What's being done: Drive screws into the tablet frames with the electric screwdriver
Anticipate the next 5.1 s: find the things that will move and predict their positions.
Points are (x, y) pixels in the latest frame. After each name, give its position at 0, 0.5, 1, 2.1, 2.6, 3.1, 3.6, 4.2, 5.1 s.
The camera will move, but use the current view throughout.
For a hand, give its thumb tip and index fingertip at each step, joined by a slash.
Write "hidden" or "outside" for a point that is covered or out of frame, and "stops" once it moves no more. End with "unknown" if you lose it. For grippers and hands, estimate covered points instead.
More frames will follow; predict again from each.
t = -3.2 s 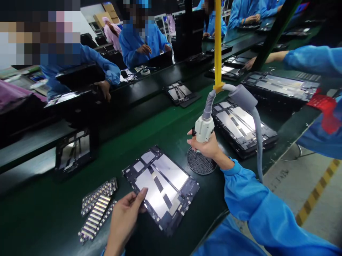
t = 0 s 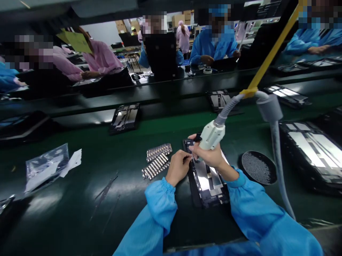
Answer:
white electric screwdriver: (212, 136) (201, 137) (199, 138) (305, 135) (277, 137) (275, 138) (227, 136) (220, 132) (199, 139)
black tablet frame with silver panels: (208, 174) (208, 175) (208, 175) (211, 169) (211, 169) (214, 170) (211, 174) stops
narrow strip of small metal parts: hidden hidden hidden (175, 182) (169, 186) (163, 189) stops
left hand: (189, 158)/(193, 159) (188, 159)/(189, 157) (188, 160)/(188, 158) (182, 175)/(172, 171) (185, 171)/(180, 170) (205, 170)/(200, 171) (181, 163)/(177, 158) (177, 165)/(179, 161) (182, 173)/(190, 169)
right hand: (188, 147)/(190, 139) (183, 147)/(183, 139) (181, 149)/(181, 141) (261, 142)/(264, 139) (252, 140)/(253, 136) (251, 141)/(252, 138) (207, 147)/(207, 140) (194, 143)/(196, 138) (180, 150)/(183, 145)

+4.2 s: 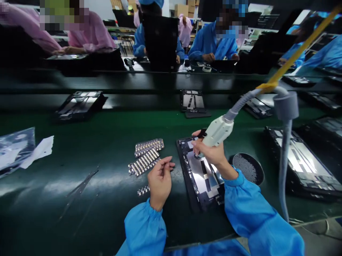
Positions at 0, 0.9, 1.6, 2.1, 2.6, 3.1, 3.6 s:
white electric screwdriver: (217, 132) (195, 137) (272, 164) (262, 165) (254, 166) (248, 167) (243, 162)
black tablet frame with silver panels: (203, 174) (203, 174) (203, 169) (207, 171) (196, 162) (200, 156) (170, 125)
left hand: (168, 163)/(170, 159) (173, 172)/(182, 168) (203, 207)/(207, 191) (207, 211)/(205, 189) (190, 190)/(196, 176) (191, 183)/(194, 167) (149, 149)/(153, 135)
right hand: (190, 142)/(192, 136) (174, 148)/(177, 143) (252, 187)/(239, 175) unknown

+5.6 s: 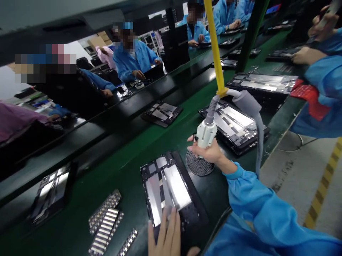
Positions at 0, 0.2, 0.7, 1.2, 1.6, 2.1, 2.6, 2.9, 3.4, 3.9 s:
white electric screwdriver: (206, 134) (202, 136) (199, 137) (196, 138) (193, 145) (143, 168) (139, 171) (138, 174) stops
black tablet frame with silver panels: (168, 193) (170, 192) (172, 188) (172, 194) (172, 194) (171, 202) (172, 200) stops
left hand: (186, 234)/(179, 212) (200, 214)/(195, 194) (182, 213)/(188, 201) unknown
right hand: (188, 149)/(189, 142) (184, 150)/(184, 142) (181, 151)/(183, 144) (181, 151)/(183, 143) (168, 165)/(170, 153) (123, 194)/(126, 182) (122, 196)/(125, 185) (123, 200)/(124, 189) (121, 203)/(125, 189) (118, 206)/(123, 190)

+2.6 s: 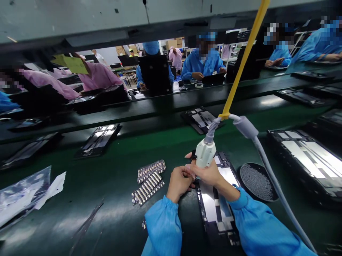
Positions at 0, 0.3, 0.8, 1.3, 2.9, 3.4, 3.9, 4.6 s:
white electric screwdriver: (205, 154) (202, 155) (204, 157) (204, 156) (286, 159) (276, 160) (274, 156) (219, 149)
narrow strip of small metal parts: (144, 224) (144, 224) (144, 224) (144, 224) hidden hidden (165, 208) (165, 208)
right hand: (186, 166)/(186, 158) (184, 170)/(184, 161) (183, 171)/(184, 162) (183, 172)/(185, 162) (256, 163)/(254, 156) (250, 165)/(249, 159) (234, 163)/(232, 153) (195, 162)/(196, 155)

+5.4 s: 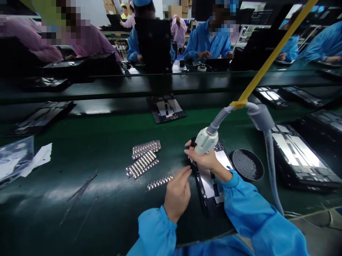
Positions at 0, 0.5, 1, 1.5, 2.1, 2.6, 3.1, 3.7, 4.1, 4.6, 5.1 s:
white electric screwdriver: (206, 141) (247, 150) (212, 160) (200, 161) (219, 152) (283, 140) (272, 137) (263, 133) (255, 134) (277, 140) (212, 140)
black tablet frame with silver panels: (211, 178) (206, 159) (193, 107) (165, 106) stops
black tablet frame with silver panels: (168, 108) (168, 108) (168, 108) (147, 109) (159, 126) (203, 178) (200, 175) (208, 174) (214, 175) (214, 175) (207, 182)
left hand: (185, 179)/(193, 172) (207, 189)/(207, 179) (189, 119)/(189, 118) (148, 119)/(152, 115) (157, 132)/(163, 118) (197, 209)/(207, 188) (191, 159)/(185, 145) (191, 163)/(189, 147) (184, 157)/(178, 154) (190, 168)/(186, 170) (187, 165)/(186, 164)
right hand: (185, 151)/(186, 146) (211, 159)/(210, 153) (206, 173)/(202, 163) (198, 171)/(196, 163) (215, 157)/(214, 153) (252, 140)/(254, 134) (247, 139)/(249, 137) (241, 136)/(241, 134) (237, 137)/(238, 134) (236, 144)/(238, 137) (189, 152)/(189, 145)

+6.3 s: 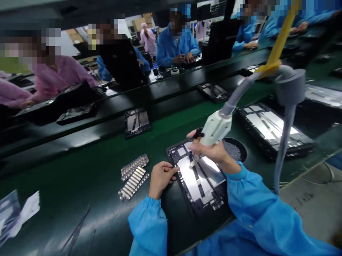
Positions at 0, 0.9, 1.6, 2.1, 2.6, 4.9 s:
white electric screwdriver: (216, 129) (229, 119) (196, 129) (174, 141) (173, 146) hidden
black tablet frame with silver panels: (198, 174) (203, 173) (199, 176) (187, 181) stops
left hand: (180, 167)/(172, 169) (180, 167)/(170, 169) (176, 164)/(171, 167) (172, 166)/(171, 168) (164, 166)/(165, 166) (201, 181)/(201, 177)
right hand: (188, 147)/(188, 138) (213, 128)/(214, 126) (175, 147)/(173, 136) (158, 160)/(157, 151) (156, 164)/(160, 157) unknown

